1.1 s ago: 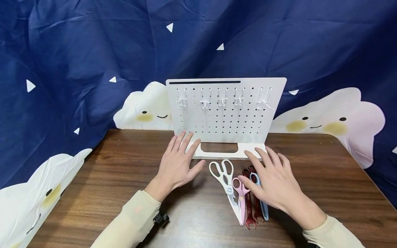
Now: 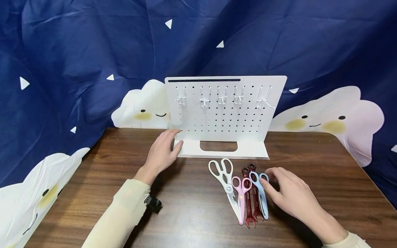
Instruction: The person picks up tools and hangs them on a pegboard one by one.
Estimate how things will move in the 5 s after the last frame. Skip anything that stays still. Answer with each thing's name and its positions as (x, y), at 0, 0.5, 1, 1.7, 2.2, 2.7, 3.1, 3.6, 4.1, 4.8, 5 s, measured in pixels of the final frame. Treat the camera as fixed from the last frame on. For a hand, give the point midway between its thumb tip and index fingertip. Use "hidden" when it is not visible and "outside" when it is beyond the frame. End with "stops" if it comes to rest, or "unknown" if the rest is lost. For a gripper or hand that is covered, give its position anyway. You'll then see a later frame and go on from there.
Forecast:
light blue scissors: (261, 193) (261, 193) (261, 192) (263, 191) (264, 188) (264, 181) (261, 177) (257, 172) (251, 162) (239, 153) (235, 151)
left hand: (186, 136) (178, 131) (175, 128) (181, 125) stops
right hand: (267, 178) (271, 193) (268, 200) (268, 199) (269, 195) (270, 187) (268, 183) (264, 178) (259, 169) (248, 160) (244, 158)

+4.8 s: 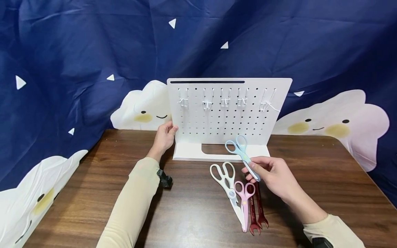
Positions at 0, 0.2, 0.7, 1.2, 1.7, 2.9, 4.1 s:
light blue scissors: (244, 158) (240, 155) (230, 150) (223, 144) (217, 141) (201, 131) (187, 121)
right hand: (251, 164) (247, 162) (237, 156) (230, 151) (224, 147) (208, 137) (194, 126)

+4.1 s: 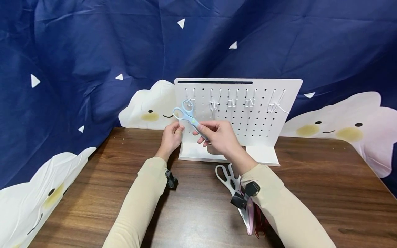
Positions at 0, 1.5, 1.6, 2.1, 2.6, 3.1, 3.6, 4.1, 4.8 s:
light blue scissors: (194, 121) (192, 115) stops
right hand: (201, 126) (200, 122) (201, 123) (210, 127) (221, 135) (230, 145) (240, 150) (250, 161) (257, 186)

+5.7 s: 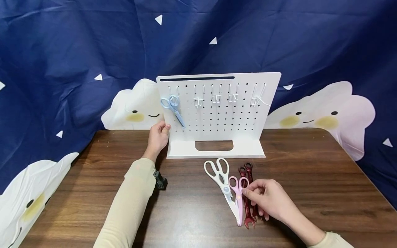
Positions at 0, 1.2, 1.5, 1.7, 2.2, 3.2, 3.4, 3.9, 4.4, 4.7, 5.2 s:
pink scissors: (239, 197) (239, 196) (240, 194) (241, 191) (243, 187) (240, 182) (239, 180) (238, 173) (235, 162) (233, 155) (226, 143)
right hand: (248, 193) (244, 201) (245, 200) (245, 196) (247, 190) (247, 186) (246, 185) (244, 175) (241, 164) (238, 157) (233, 147)

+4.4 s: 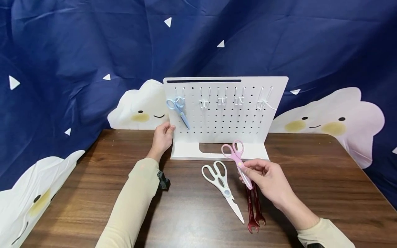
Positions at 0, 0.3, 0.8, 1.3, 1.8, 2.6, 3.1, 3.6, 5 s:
pink scissors: (239, 165) (237, 158) (231, 145) (225, 140) (219, 135) (212, 127) (209, 129) (207, 129) (205, 117)
right hand: (246, 167) (243, 161) (237, 150) (232, 145) (226, 139) (221, 131) (218, 132) (215, 132) (212, 122)

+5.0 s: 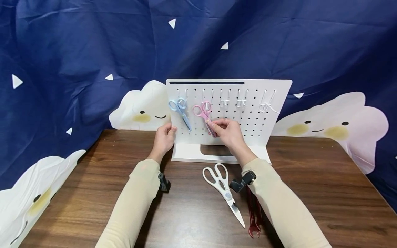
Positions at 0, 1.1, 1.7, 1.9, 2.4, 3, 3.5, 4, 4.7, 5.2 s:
red combination wrench: hidden (258, 199) (258, 199) (258, 199) (258, 199) (258, 199) (258, 198) (263, 201) (261, 188) (258, 172)
right hand: (214, 124) (228, 136) (246, 158) (251, 166) (260, 182) (261, 193) (261, 193) (262, 197) (259, 183) (258, 168)

